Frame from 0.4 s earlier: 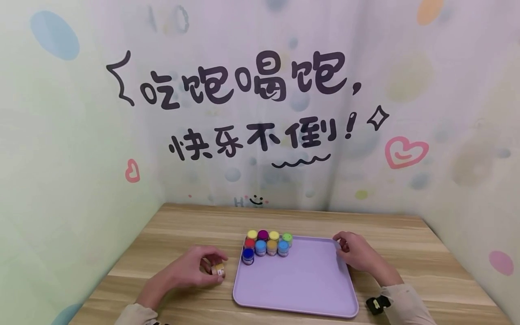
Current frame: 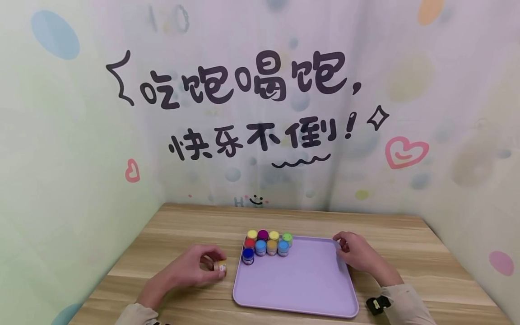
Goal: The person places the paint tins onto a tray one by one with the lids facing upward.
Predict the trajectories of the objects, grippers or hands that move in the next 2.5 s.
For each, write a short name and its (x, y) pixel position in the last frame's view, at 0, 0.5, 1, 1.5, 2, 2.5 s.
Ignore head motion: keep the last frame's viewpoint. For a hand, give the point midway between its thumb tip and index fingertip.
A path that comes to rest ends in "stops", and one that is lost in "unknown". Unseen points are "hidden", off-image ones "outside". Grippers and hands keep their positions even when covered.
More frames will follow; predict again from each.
paint tin with ochre lid: (220, 266) (226, 258) (245, 252) (254, 253) (260, 257) (260, 257)
left hand: (225, 266) (231, 257) (246, 251) (258, 253) (264, 259) (264, 258)

